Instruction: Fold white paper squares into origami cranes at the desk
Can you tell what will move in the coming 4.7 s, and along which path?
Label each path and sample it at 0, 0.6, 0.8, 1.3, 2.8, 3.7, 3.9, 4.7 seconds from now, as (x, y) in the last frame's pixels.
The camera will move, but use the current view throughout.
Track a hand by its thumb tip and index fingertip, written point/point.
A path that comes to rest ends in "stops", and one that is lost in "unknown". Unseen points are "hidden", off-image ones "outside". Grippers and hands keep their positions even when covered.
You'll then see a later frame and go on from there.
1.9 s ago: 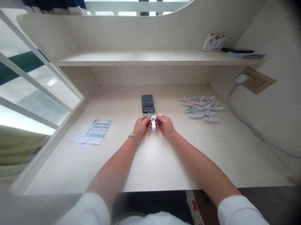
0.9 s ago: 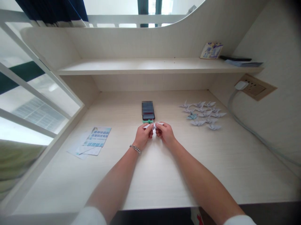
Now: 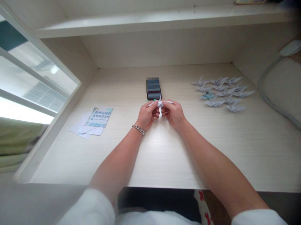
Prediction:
left hand: (160, 102)/(160, 107) (161, 102)/(160, 108) (162, 103)/(162, 109) (154, 101)/(154, 106) (159, 103)/(158, 107) (158, 101)/(157, 106) (157, 102)/(157, 106) (156, 101)/(159, 100)

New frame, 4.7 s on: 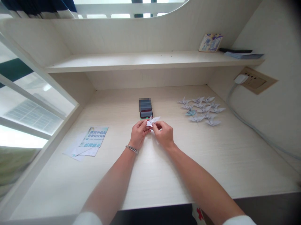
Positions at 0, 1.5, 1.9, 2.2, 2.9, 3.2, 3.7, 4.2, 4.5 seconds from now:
white origami crane: (151, 122) (225, 114) (222, 115) stops
left hand: (147, 122)/(150, 120) (159, 131)/(156, 130) (160, 131)/(157, 131) (161, 131)/(157, 131) (160, 130)/(157, 130) (156, 134)/(152, 134) (126, 150)/(125, 147) (90, 140)/(79, 141) (92, 140)/(84, 141)
right hand: (155, 125)/(154, 125) (229, 116)/(226, 116) (226, 117)/(225, 116) (225, 116)/(224, 116) (236, 118)/(233, 117) (218, 131)/(213, 130) (157, 137)/(155, 137) (154, 139)/(153, 139) (154, 140)/(153, 140)

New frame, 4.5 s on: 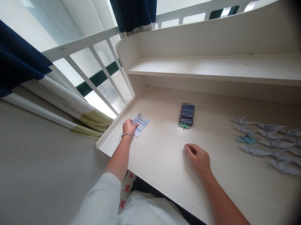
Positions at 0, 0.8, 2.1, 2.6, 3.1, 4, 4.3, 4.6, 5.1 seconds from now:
paper square with blue print: (140, 124) (179, 146) (184, 155) (184, 151) (183, 148) stops
left hand: (139, 125)/(134, 123) (172, 145)/(174, 150) (173, 159)/(179, 159) (175, 156)/(178, 155) (177, 146)/(176, 143) (176, 145)/(172, 143) (175, 145)/(172, 142) (175, 144)/(172, 142) (175, 144)/(173, 145)
right hand: (187, 147)/(186, 147) (187, 148)/(185, 147) (197, 168)/(197, 158) (194, 164)/(189, 160) (194, 151)/(194, 151) (193, 148)/(192, 147) stops

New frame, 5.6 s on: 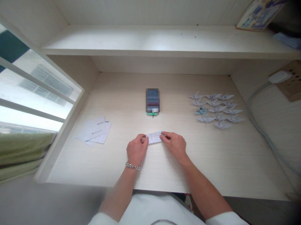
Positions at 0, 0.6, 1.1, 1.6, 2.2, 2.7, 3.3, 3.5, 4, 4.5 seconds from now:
left hand: (147, 138)/(146, 137) (147, 139)/(145, 137) (147, 139)/(145, 139) (147, 139)/(146, 137) (147, 139)/(146, 138) (147, 141)/(147, 138) (150, 154)/(152, 144) (153, 156)/(156, 146) (153, 158)/(155, 147) (146, 160)/(145, 148)
right hand: (163, 136)/(162, 133) (163, 137)/(162, 134) (164, 137)/(162, 134) (163, 137)/(162, 134) (164, 136)/(163, 134) (152, 150)/(149, 142) (152, 154)/(150, 143) (160, 157)/(158, 142) (152, 163)/(153, 147) (151, 162)/(152, 147)

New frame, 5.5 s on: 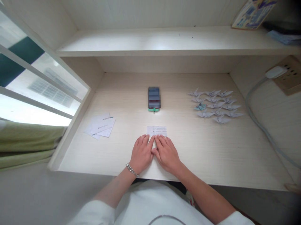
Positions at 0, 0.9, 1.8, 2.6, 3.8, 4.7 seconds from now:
left hand: (153, 149)/(155, 137) (153, 139)/(154, 138) (152, 127)/(151, 131) (152, 127)/(153, 131) (152, 128)/(153, 130) (152, 133)/(153, 130)
right hand: (153, 150)/(154, 137) (167, 142)/(164, 135) (163, 129)/(162, 132) (165, 128)/(164, 132) (164, 129)/(164, 131) (167, 128)/(166, 130)

